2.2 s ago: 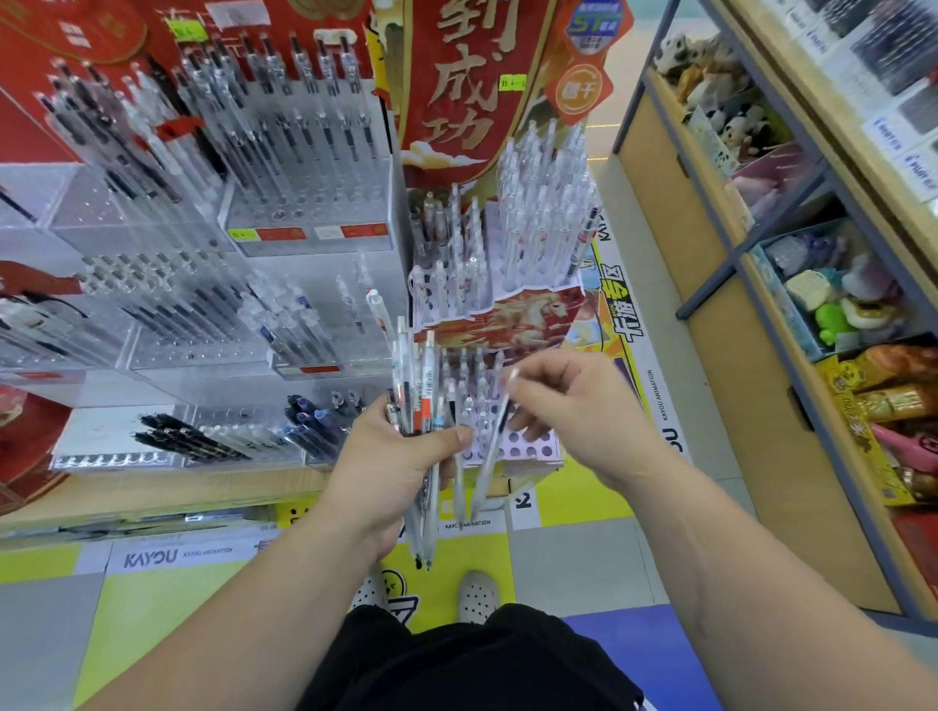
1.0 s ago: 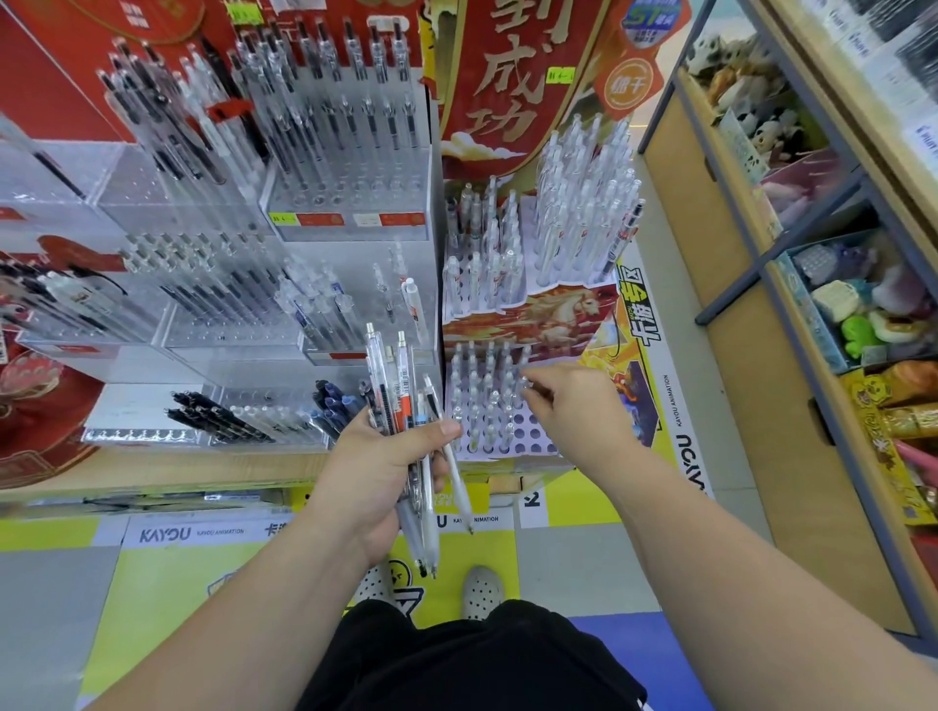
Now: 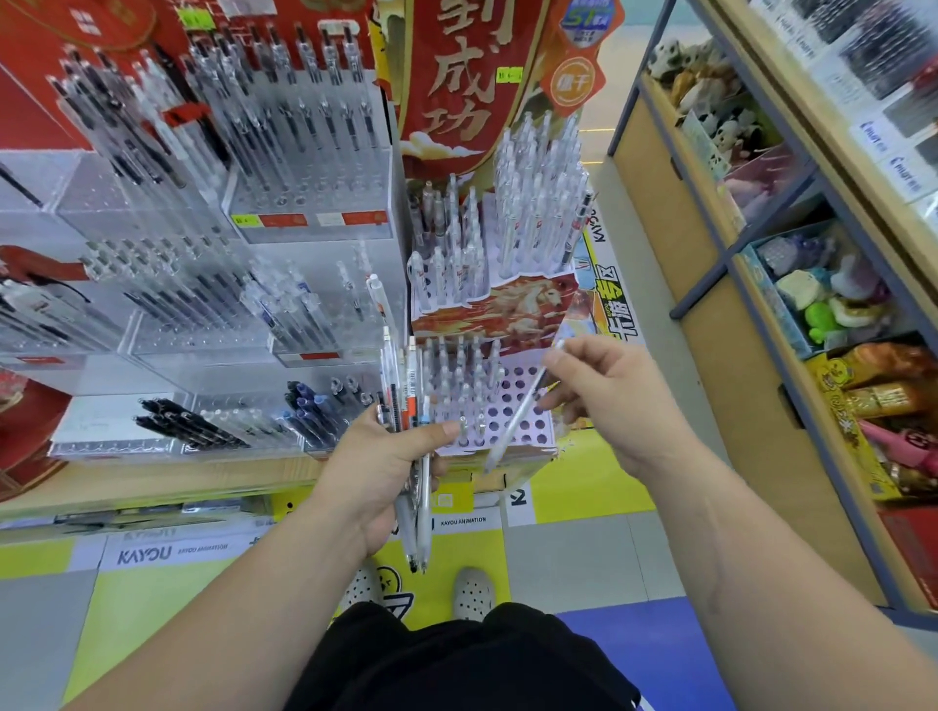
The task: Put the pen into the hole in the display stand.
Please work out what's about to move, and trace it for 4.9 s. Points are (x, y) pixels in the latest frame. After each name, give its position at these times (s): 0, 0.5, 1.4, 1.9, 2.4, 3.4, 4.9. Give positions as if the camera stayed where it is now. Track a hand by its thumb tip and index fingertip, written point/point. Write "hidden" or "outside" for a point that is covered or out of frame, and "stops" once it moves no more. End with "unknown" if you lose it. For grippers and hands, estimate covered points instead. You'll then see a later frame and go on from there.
bunch of clear and white pens: (406, 440) (370, 454) (380, 448) (389, 450) (434, 458) (387, 464) (325, 425)
clear pen with white grip: (520, 412) (510, 379) (495, 394) hidden hidden hidden hidden
clear pen with white grip: hidden hidden hidden hidden (452, 458) (516, 398) hidden
left hand: (464, 427)/(433, 411) (418, 436)/(398, 425) (430, 432)/(405, 420) (436, 428)/(421, 417) (482, 451)/(475, 431) (421, 439)/(412, 430) (362, 384)/(384, 389)
right hand: (546, 359)/(548, 374) (521, 365)/(527, 371) (497, 389)/(500, 384) (492, 362)/(496, 351) (453, 423)/(458, 437) (537, 366)/(546, 382) (384, 316)/(394, 330)

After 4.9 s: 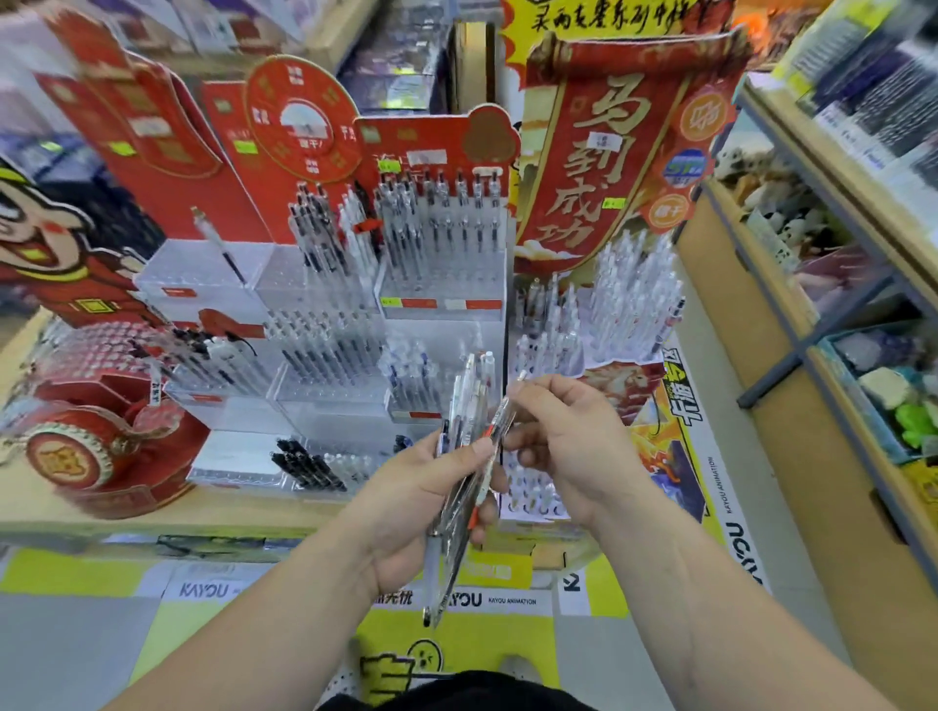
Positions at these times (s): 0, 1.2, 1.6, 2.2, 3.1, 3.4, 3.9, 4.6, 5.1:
bunch of clear and white pens: (456, 476) (34, 321) (53, 306) (63, 302) (63, 297) (61, 296) (56, 294) (41, 287) (62, 293)
clear black-ink pen: (495, 437) (116, 198) (136, 200) (143, 205) (136, 209) (143, 213) (135, 209) stops
clear black-ink pen: hidden hidden hidden hidden hidden hidden hidden (50, 317) (72, 312)
left hand: (496, 445)/(500, 451) (63, 287)/(78, 286) (77, 272)/(100, 271) (88, 273)/(109, 269) (84, 269)/(100, 264) (80, 270)/(96, 263) (76, 267)/(95, 263) (65, 257)/(84, 262) (84, 258)/(106, 262)
right hand: (506, 389)/(514, 401) (134, 177)/(122, 174) (148, 172)/(134, 176) (153, 179)/(143, 180) (118, 177)/(141, 192) (130, 181)/(148, 199) (134, 183)/(135, 213) (81, 265)/(89, 260) (91, 285)/(74, 283)

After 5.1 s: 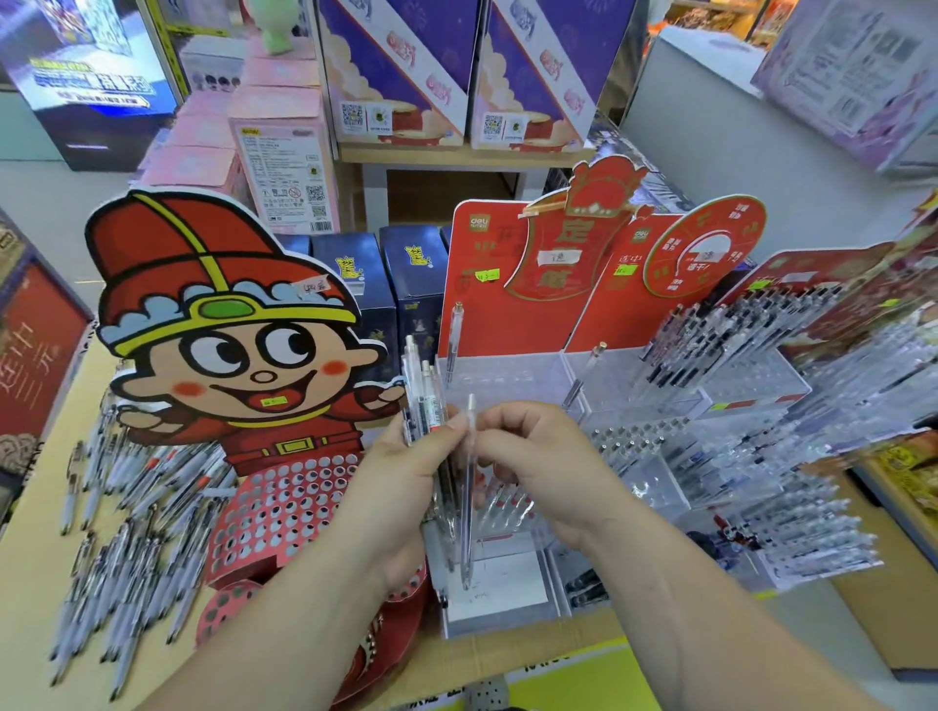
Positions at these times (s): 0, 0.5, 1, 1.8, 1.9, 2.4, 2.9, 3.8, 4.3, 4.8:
bunch of clear and white pens: (429, 462) (399, 472) (392, 474) (385, 472) (383, 474) (381, 470) (409, 470) (382, 486) (390, 480) (401, 473)
clear black-ink pen: (469, 488) (500, 374) (511, 338) (461, 340) (461, 337) (458, 335) hidden hidden hidden hidden
clear black-ink pen: hidden hidden hidden hidden hidden hidden (434, 441) (460, 363) (457, 361) hidden
left hand: (466, 416)/(468, 412) (435, 431)/(429, 422) (427, 438)/(425, 427) (419, 436)/(419, 423) (419, 437)/(417, 425) (417, 434)/(414, 425) (451, 450)/(459, 441) (421, 448)/(416, 449) (430, 441)/(427, 442) (441, 439)/(448, 435)
right hand: (466, 446)/(468, 451) (523, 355)/(503, 329) (509, 301)/(495, 322) (443, 328)/(486, 366) (441, 329)/(481, 364) (436, 340)/(475, 373) (439, 398)/(436, 415) (465, 347)/(470, 350) (456, 349)/(477, 373) (460, 343)/(471, 355)

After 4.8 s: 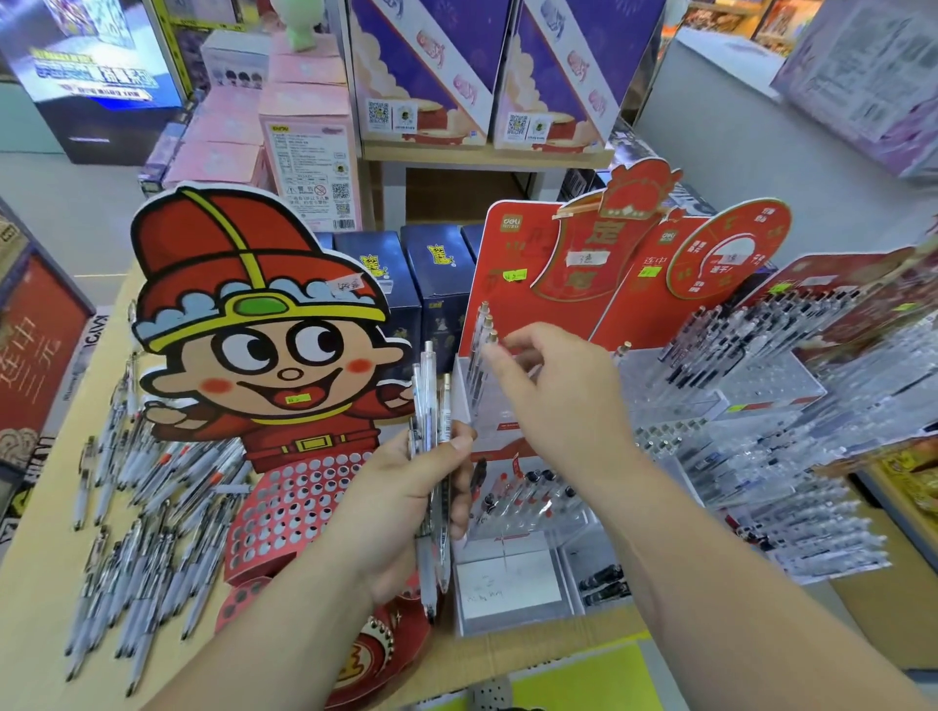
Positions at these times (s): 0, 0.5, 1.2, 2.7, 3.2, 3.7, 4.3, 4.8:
bunch of clear and white pens: (431, 472) (443, 475) (410, 473) (458, 492) (615, 542) (923, 615) outside (730, 547)
clear black-ink pen: (446, 469) (486, 444) (518, 362) hidden hidden hidden hidden hidden
clear black-ink pen: hidden hidden hidden (494, 440) (694, 503) outside outside (869, 478)
left hand: (471, 438)/(476, 435) (488, 438)/(484, 455) (445, 431)/(446, 435) (521, 486)/(498, 487) (639, 520)/(671, 523) outside outside (729, 493)/(733, 494)
right hand: (489, 343)/(498, 355) (503, 388)/(495, 401) (540, 334)/(524, 320) (510, 395)/(514, 399) (761, 466)/(761, 466) outside outside outside/(930, 440)

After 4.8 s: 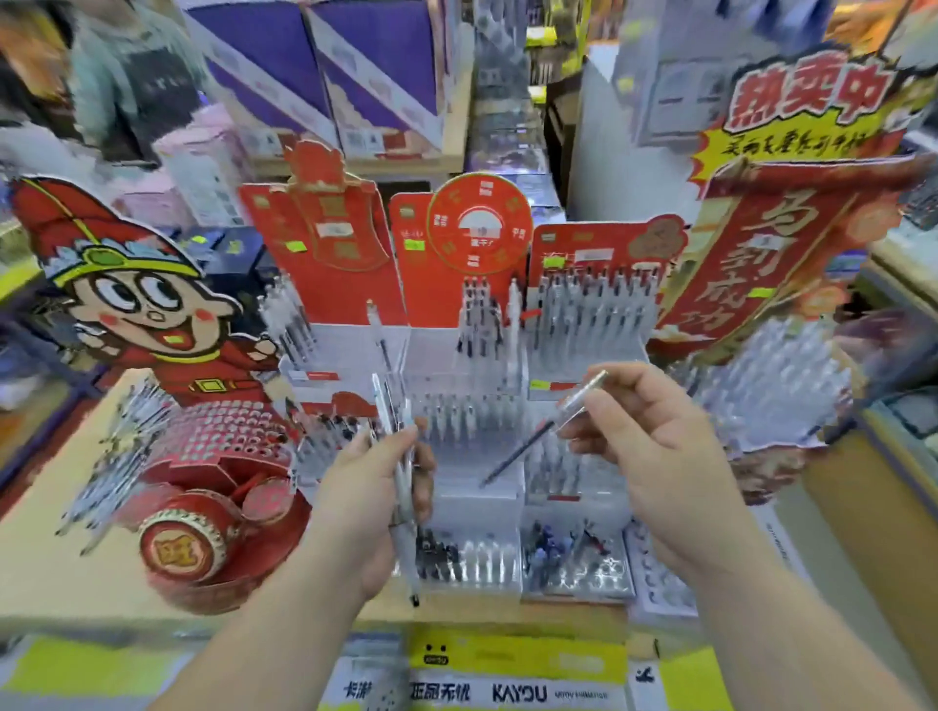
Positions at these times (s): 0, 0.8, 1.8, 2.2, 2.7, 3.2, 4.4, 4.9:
bunch of clear and white pens: (400, 476) (234, 374) (234, 383) (239, 373) (396, 406) (628, 486) (660, 550) (667, 549)
clear black-ink pen: (542, 430) (296, 275) (309, 305) stops
clear pen with white grip: hidden hidden hidden (243, 378) (434, 393) (896, 508) (752, 571) (743, 590)
left hand: (413, 430)/(423, 433) (248, 339)/(262, 335) (247, 348)/(271, 346) (254, 352)/(285, 357) (410, 397)/(428, 413) (642, 446)/(662, 456) (674, 509)/(685, 511) (679, 506)/(691, 509)
right hand: (590, 397)/(581, 389) (297, 256)/(299, 246) (304, 282)/(310, 287) (263, 333)/(261, 337) (475, 352)/(470, 361) (926, 452)/(913, 432) (766, 555)/(744, 557) (735, 593)/(749, 578)

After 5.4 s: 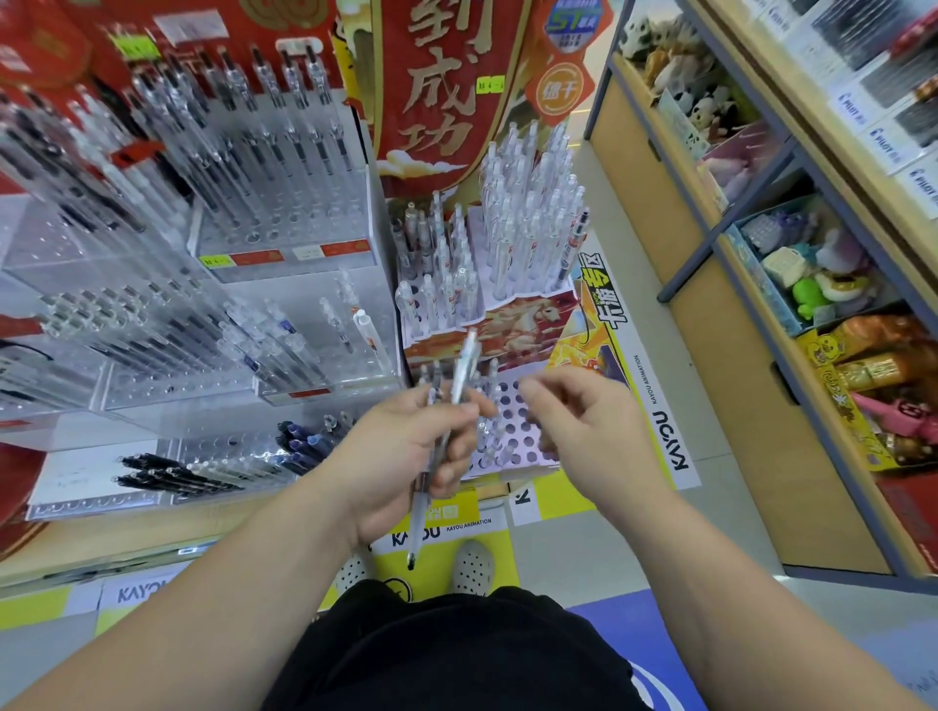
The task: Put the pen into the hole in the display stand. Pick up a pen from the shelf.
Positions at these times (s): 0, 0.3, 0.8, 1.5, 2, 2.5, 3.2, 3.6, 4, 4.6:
clear pen with white grip: (454, 396) (516, 407) (530, 364) (507, 378) hidden hidden hidden hidden hidden hidden
gel pen with dark clip and frosted grip: (422, 484) (462, 463) (419, 445) (377, 430) (364, 421) (307, 381) outside outside outside outside
left hand: (471, 410)/(486, 413) (530, 406)/(541, 422) (412, 355)/(433, 383) (357, 370)/(390, 382) (355, 357)/(395, 366) (309, 384)/(323, 404) outside outside outside outside
right hand: (525, 386)/(521, 392) (543, 361)/(541, 372) (538, 359)/(546, 359) (511, 375)/(524, 385) (512, 375)/(520, 370) (308, 362)/(300, 349) outside outside outside outside

